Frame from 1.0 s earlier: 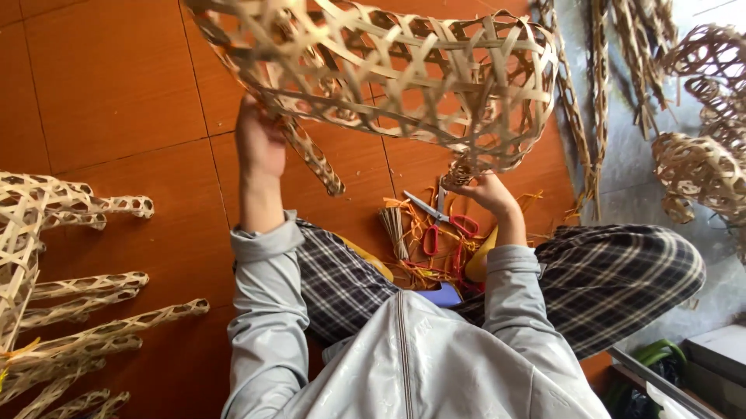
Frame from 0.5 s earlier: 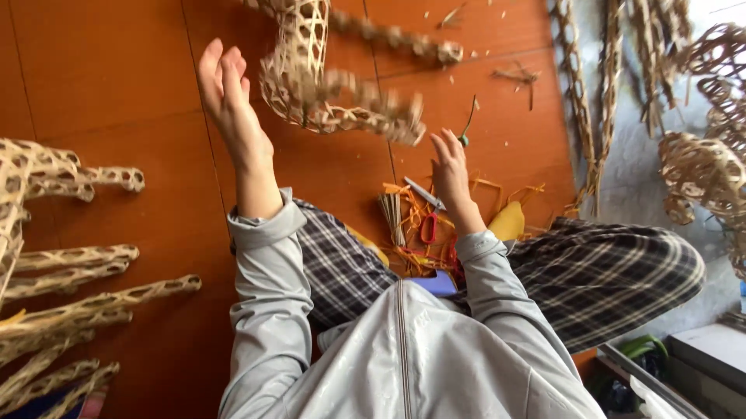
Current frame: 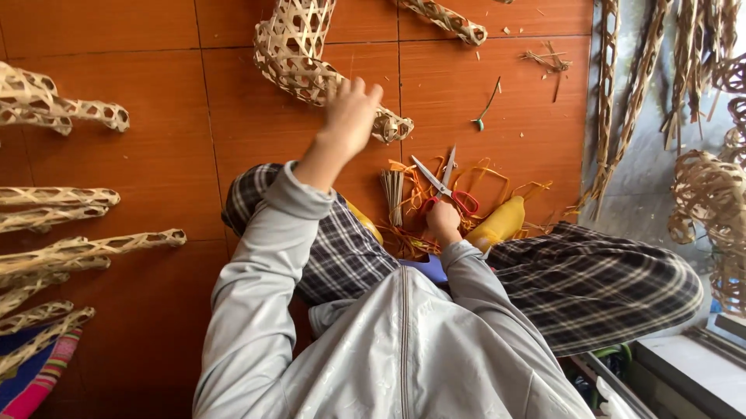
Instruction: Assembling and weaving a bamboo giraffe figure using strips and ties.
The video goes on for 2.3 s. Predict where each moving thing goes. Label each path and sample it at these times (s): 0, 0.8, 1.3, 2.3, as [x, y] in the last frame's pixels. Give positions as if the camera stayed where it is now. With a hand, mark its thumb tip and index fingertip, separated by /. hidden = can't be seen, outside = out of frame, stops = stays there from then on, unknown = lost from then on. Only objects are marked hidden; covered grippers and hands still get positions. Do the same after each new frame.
woven bamboo giraffe figure: [298, 29] [255, 8] [205, 43] [240, 70]
red-handled scissors: [444, 192] [433, 186] [445, 170] [392, 194]
left hand: [367, 109]/[374, 84] [383, 99]/[383, 93] [349, 66]/[349, 50] [362, 85]/[357, 75]
right hand: [428, 208]/[435, 210] [426, 213]/[443, 181] [432, 174]/[452, 171] [392, 209]/[380, 199]

